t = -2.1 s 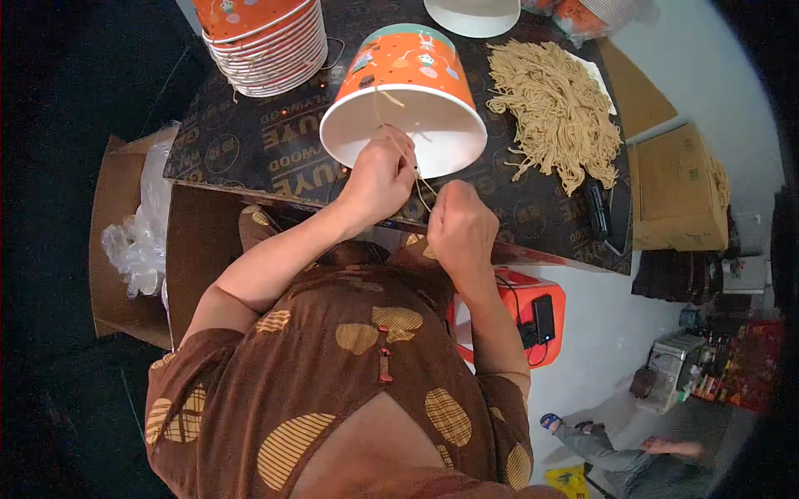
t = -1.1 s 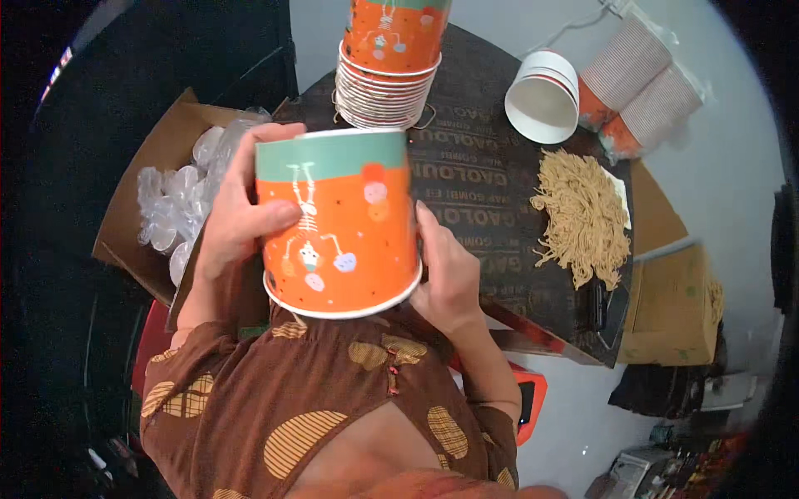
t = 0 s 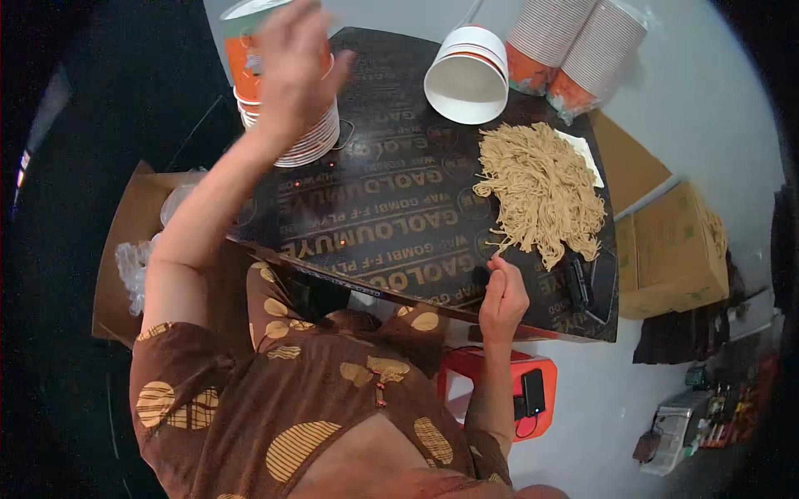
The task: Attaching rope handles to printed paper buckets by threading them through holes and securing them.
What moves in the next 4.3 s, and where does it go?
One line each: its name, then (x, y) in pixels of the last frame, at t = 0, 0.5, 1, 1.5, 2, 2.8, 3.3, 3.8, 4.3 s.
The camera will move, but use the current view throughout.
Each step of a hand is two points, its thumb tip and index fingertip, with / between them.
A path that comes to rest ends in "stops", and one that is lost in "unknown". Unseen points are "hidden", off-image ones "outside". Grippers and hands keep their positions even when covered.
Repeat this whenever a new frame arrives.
orange printed paper bucket: (265, 56) (277, 69) stops
orange printed paper bucket: (466, 86) (462, 85) (463, 98) (404, 166) (398, 170) (402, 176) (417, 182) (437, 184) (439, 191)
tan rope strand: hidden hidden hidden hidden hidden (452, 285) (456, 260) (444, 248) (429, 250)
left hand: (348, 48)/(339, 13) (452, 54)/(453, 48) (439, 60)/(455, 42) (371, 114)/(386, 93) (348, 129)/(348, 129) (369, 123)/(375, 113) (383, 191)/(368, 165) (421, 243)/(416, 238) (413, 256)/(415, 246)
right hand: (500, 271)/(497, 259) (491, 273)/(486, 265) (515, 269)/(513, 263) (519, 234)/(514, 221) (521, 230)/(518, 224) (394, 327)/(384, 321) (444, 273)/(447, 273) (448, 261)/(441, 266) (433, 258)/(426, 274)

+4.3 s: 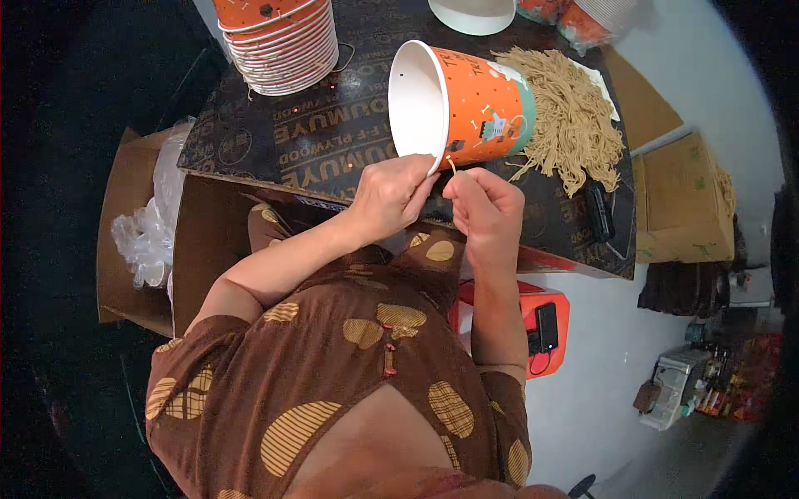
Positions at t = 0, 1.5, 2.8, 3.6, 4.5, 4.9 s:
orange printed paper bucket: (458, 107) (421, 113) (434, 115) stops
tan rope strand: (452, 167) hidden (459, 189) (441, 206) stops
left hand: (432, 177)/(434, 166) (461, 169)/(450, 167) (459, 189)/(459, 181) (455, 183)/(455, 185) (454, 180)/(451, 180) (450, 180)/(456, 172)
right hand: (457, 177)/(449, 194) (469, 175)/(470, 185) (466, 194)/(469, 203) (472, 177)/(473, 168) (471, 191)/(470, 182) (468, 180)/(471, 170)

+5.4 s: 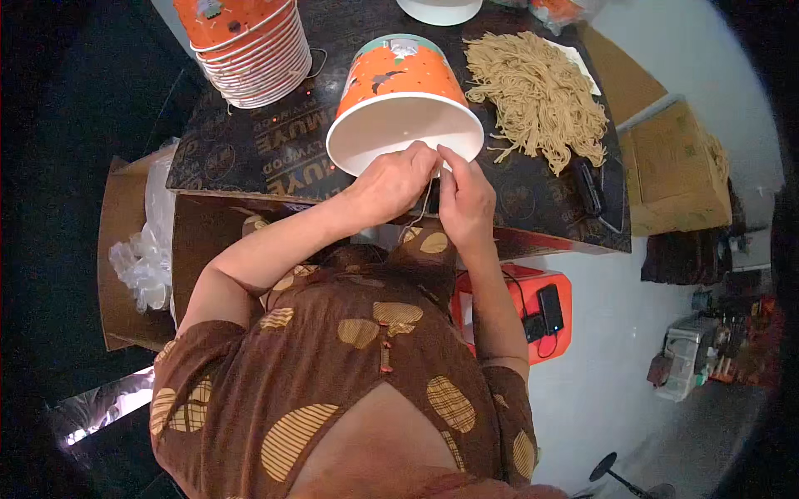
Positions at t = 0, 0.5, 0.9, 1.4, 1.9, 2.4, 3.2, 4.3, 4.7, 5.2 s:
tan rope strand: (426, 200) (422, 200) (417, 194) (424, 199) (428, 198) (436, 213) (430, 184) stops
left hand: (426, 173)/(427, 160) (427, 171)/(424, 161) (415, 161)/(412, 159) (429, 180)/(419, 182) (432, 173)/(427, 173) (434, 180)/(434, 176) (426, 170)/(420, 175) (422, 179)/(430, 159) stops
right hand: (447, 172)/(444, 151) (441, 174)/(442, 168) (445, 185)/(449, 177) (448, 184)/(451, 169) (450, 182)/(448, 188) (448, 180)/(439, 189) (429, 189)/(442, 181) (436, 187)/(442, 177) (433, 190)/(441, 178) (429, 192)/(434, 181)

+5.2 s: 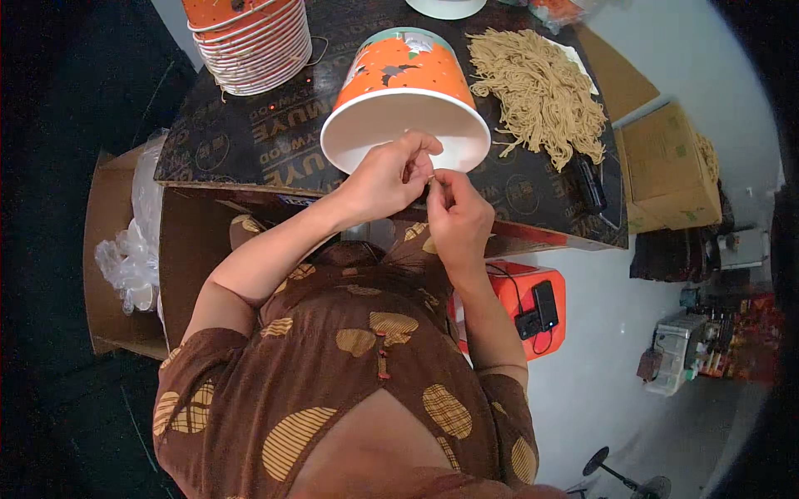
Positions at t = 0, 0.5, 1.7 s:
left hand: (425, 175)/(433, 153) (419, 174)/(423, 171) (472, 174)/(526, 144)
right hand: (433, 186)/(438, 175) (439, 181)/(439, 179) (429, 225)/(442, 185)

